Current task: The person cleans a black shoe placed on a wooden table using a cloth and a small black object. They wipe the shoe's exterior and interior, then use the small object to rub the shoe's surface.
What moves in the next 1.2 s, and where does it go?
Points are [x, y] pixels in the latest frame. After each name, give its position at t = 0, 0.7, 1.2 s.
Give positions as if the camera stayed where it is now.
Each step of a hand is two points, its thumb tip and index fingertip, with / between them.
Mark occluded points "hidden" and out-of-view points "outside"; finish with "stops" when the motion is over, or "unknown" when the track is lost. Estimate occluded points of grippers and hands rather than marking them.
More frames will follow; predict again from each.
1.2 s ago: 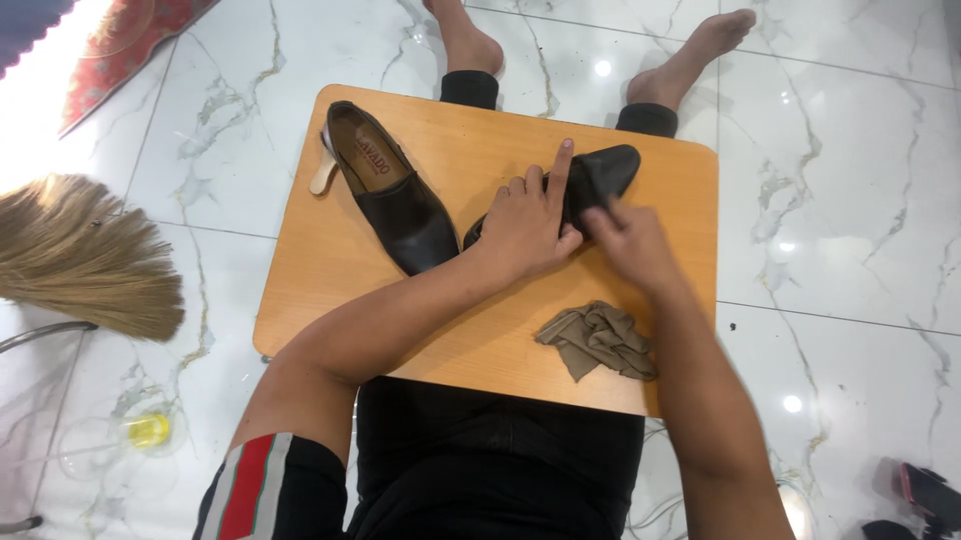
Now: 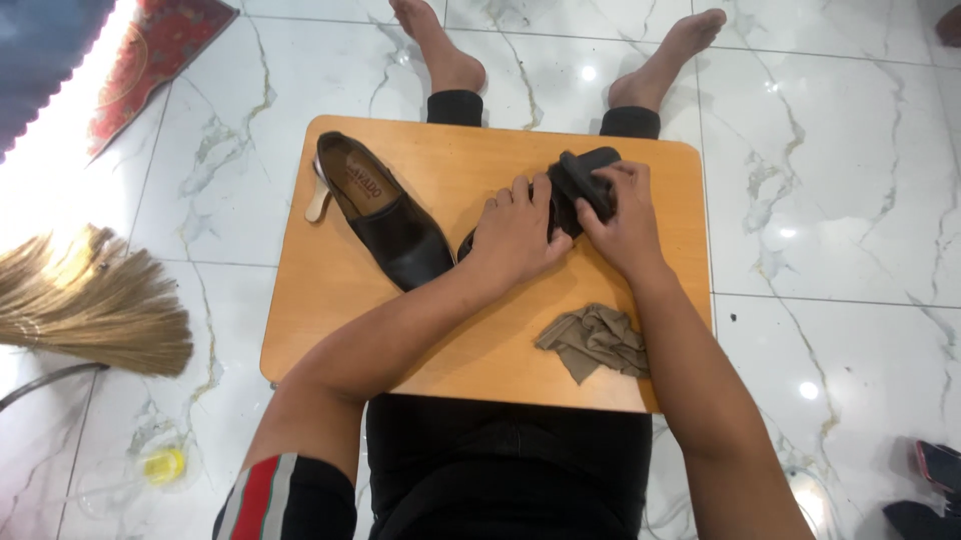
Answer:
right hand: [582, 203]/[596, 172] [584, 215]/[585, 154] [580, 218]/[580, 166]

